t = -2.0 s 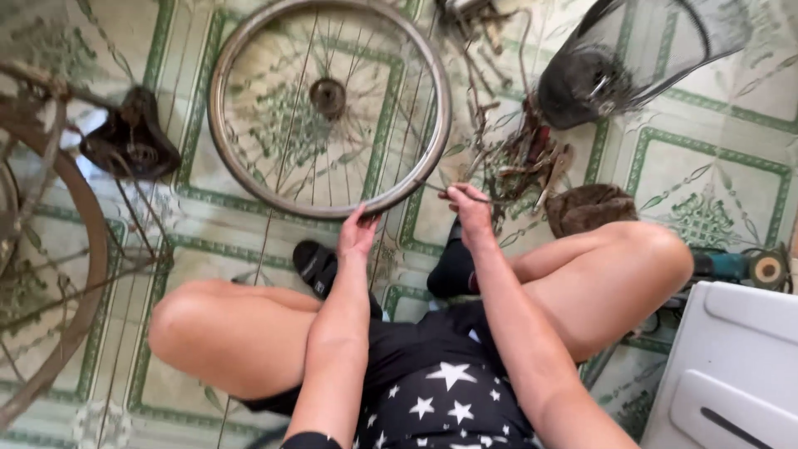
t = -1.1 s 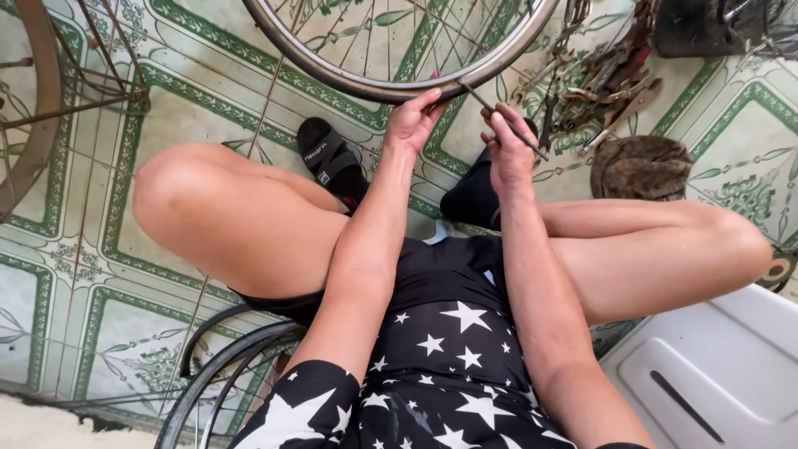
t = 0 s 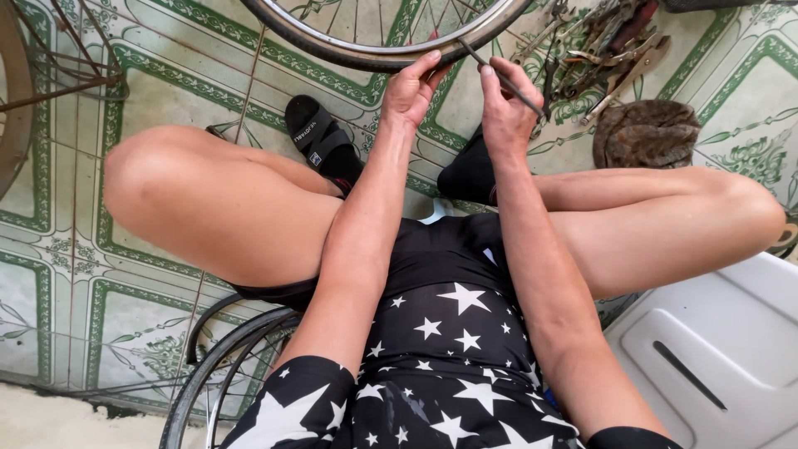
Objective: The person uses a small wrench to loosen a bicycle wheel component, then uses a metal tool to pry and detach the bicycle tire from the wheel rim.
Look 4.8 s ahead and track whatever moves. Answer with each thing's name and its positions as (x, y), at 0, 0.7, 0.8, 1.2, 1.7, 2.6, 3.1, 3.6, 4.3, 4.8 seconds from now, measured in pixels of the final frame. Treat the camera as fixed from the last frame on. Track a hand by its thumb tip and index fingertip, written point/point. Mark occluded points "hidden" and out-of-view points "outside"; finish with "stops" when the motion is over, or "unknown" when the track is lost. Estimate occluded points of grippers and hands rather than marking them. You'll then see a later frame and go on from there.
bicycle wheel with tire: (387, 17) outside outside outside outside outside outside outside outside outside
thin metal tire lever: (501, 77) (490, 68) (486, 57) (455, 27) outside (522, 19) (540, 60) (509, 74) (518, 82) (518, 81)
left hand: (435, 54)/(437, 43) (430, 58)/(432, 42) (431, 59)/(432, 43) (430, 61)/(433, 45) (428, 62)/(437, 56) (374, 57)/(392, 57) (396, 57)/(396, 53) (407, 64)/(409, 53) (430, 53)/(431, 37) (436, 48)/(436, 31)
right hand: (487, 70)/(492, 58) (476, 65)/(480, 56) (470, 50)/(477, 46) (443, 21)/(449, 21) (426, 3)/(430, 2) (511, 21)/(506, 29) (534, 51)/(528, 48) (504, 68)/(499, 62) (512, 79)/(509, 69) (512, 76)/(511, 63)

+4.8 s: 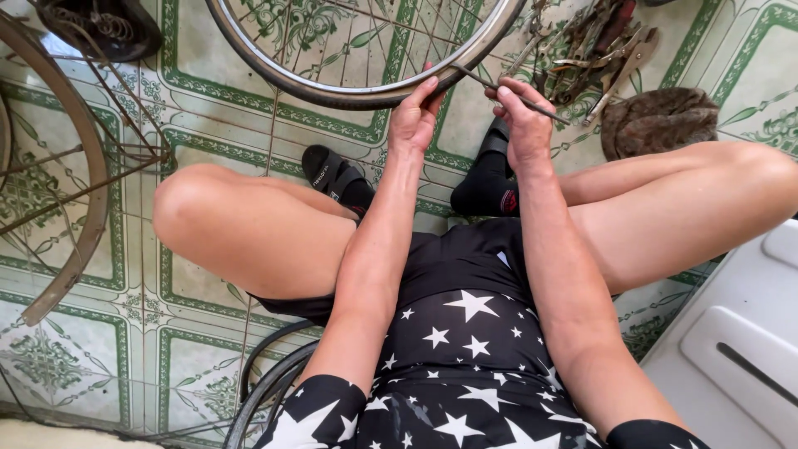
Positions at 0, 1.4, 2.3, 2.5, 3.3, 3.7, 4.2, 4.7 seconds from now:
bicycle wheel with tire: (365, 27) (371, 22) outside outside outside outside outside outside
thin metal tire lever: (511, 95) (483, 62) (432, 14) (376, 60) (563, 49) (510, 65) (523, 83) (519, 84)
left hand: (432, 81)/(431, 66) (425, 92)/(425, 80) (415, 95)/(423, 90) (407, 97)/(414, 91) (379, 99)/(384, 96) (393, 100)/(397, 96) (391, 108)/(396, 107) (403, 107)/(408, 102)
right hand: (504, 91)/(502, 80) (481, 51)/(479, 55) (424, 8)/(427, 12) (382, 64)/(387, 62) (557, 40)/(545, 52) (522, 58)/(515, 59) (520, 75)/(517, 73) (518, 78)/(513, 77)

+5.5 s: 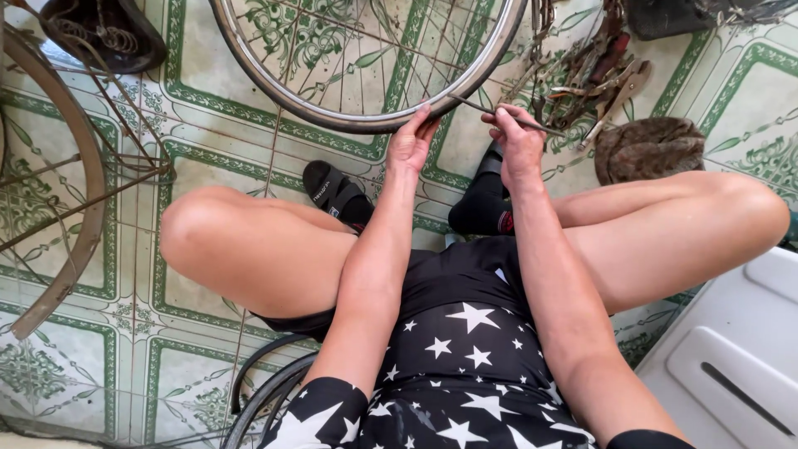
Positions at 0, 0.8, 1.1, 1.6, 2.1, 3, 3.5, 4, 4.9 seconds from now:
bicycle wheel with tire: (369, 31) (370, 56) (362, 60) (360, 35) outside outside (367, 94) (394, 85) (366, 39)
thin metal tire lever: (503, 115) (499, 118) (488, 125) (447, 121) (444, 53) (472, 57) (463, 81) (470, 94) (484, 125)
left hand: (425, 111)/(424, 103) (431, 103)/(429, 90) (428, 104)/(425, 92) (419, 113)/(422, 100) (414, 125)/(418, 115) (385, 110)/(396, 107) (399, 131)/(407, 128) (415, 123)/(421, 120) (423, 131)/(423, 124)
right hand: (503, 111)/(498, 106) (499, 114)/(496, 104) (480, 118)/(482, 107) (443, 123)/(445, 113) (442, 53)/(443, 59) (464, 58)/(465, 58) (459, 72)/(468, 77) unknown

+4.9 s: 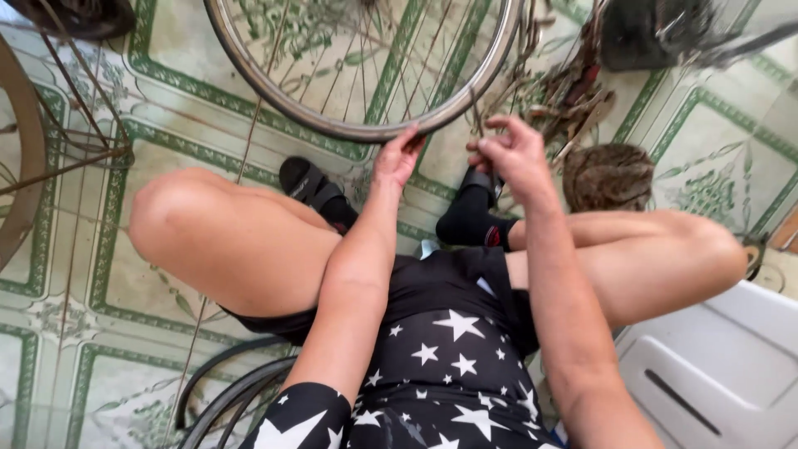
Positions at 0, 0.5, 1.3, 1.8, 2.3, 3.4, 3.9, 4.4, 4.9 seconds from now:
bicycle wheel with tire: (364, 32) (357, 7) (366, 58) (368, 64) (374, 65) outside outside outside (357, 4)
thin metal tire lever: (480, 131) (462, 157) (443, 156) (444, 161) (435, 119) (427, 64) (448, 54) (516, 97) (469, 128)
left hand: (411, 131)/(411, 125) (409, 115)/(408, 109) (412, 125)/(411, 111) (412, 124)/(411, 111) (414, 125)/(414, 111) (399, 121)/(409, 120) (393, 120)/(403, 118) (381, 123)/(388, 124) (400, 121)/(401, 111)
right hand: (486, 140)/(486, 123) (461, 148)/(458, 141) (442, 154)/(439, 148) (438, 148)/(435, 145) (452, 114)/(440, 105) (415, 71)/(417, 70) (447, 58)/(444, 70) (497, 97)/(495, 85) (473, 121)/(475, 111)

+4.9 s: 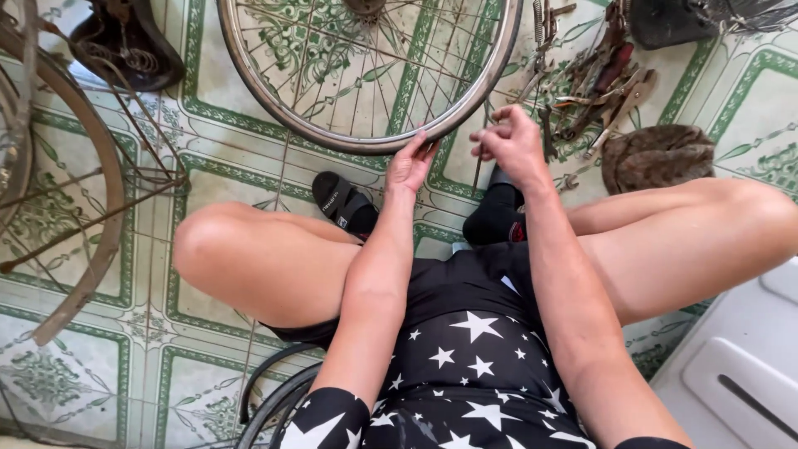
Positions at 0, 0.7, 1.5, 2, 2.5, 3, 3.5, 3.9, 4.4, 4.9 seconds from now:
bicycle wheel with tire: (369, 35) (374, 65) (373, 77) (374, 77) (363, 36) (364, 12) (352, 3) (372, 21) (367, 34) (376, 56)
thin metal tire lever: (483, 140) (468, 171) (465, 168) (462, 110) (413, 121) (457, 90) (391, 115) (493, 115) (474, 152) (467, 172)
left hand: (421, 137)/(423, 126) (428, 137)/(429, 124) (427, 138)/(429, 125) (424, 138)/(426, 124) (421, 143)/(426, 132) (417, 146)/(422, 139) (409, 138)/(418, 127) (402, 132)/(408, 128) (419, 136)/(420, 128) (428, 135)/(429, 124)
right hand: (485, 133)/(487, 122) (467, 166)/(461, 155) (460, 158)/(458, 141) (460, 114)/(455, 109) (419, 107)/(421, 110) (440, 91)/(442, 101) (394, 111)/(398, 112) (514, 96)/(504, 77) (474, 153)/(477, 134) (463, 166)/(459, 165)

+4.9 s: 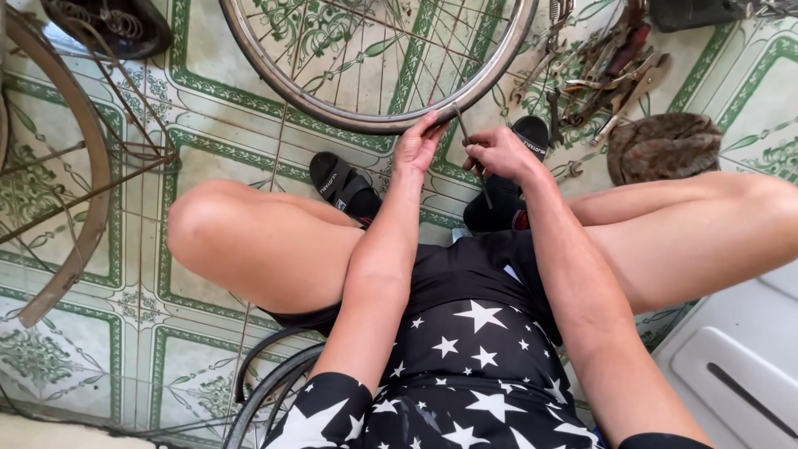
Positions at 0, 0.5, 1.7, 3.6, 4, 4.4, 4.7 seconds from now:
bicycle wheel with tire: (379, 31) (378, 43) (369, 13) (350, 3) outside (371, 11) (377, 30)
thin metal tire lever: (473, 155) (471, 155) (445, 55) (375, 197) (464, 50) (483, 131) (459, 159)
left hand: (432, 116)/(433, 105) (432, 119)/(432, 106) (426, 122)/(430, 114) (415, 131)/(419, 128) (407, 116)/(414, 114) (423, 117)/(424, 110) (428, 117)/(428, 110)
right hand: (469, 149)/(464, 148) (468, 147)/(463, 148) (429, 69)/(434, 74) (306, 254)/(296, 250) (471, 69)/(469, 46) (483, 133)/(483, 120) (461, 161)/(457, 144)

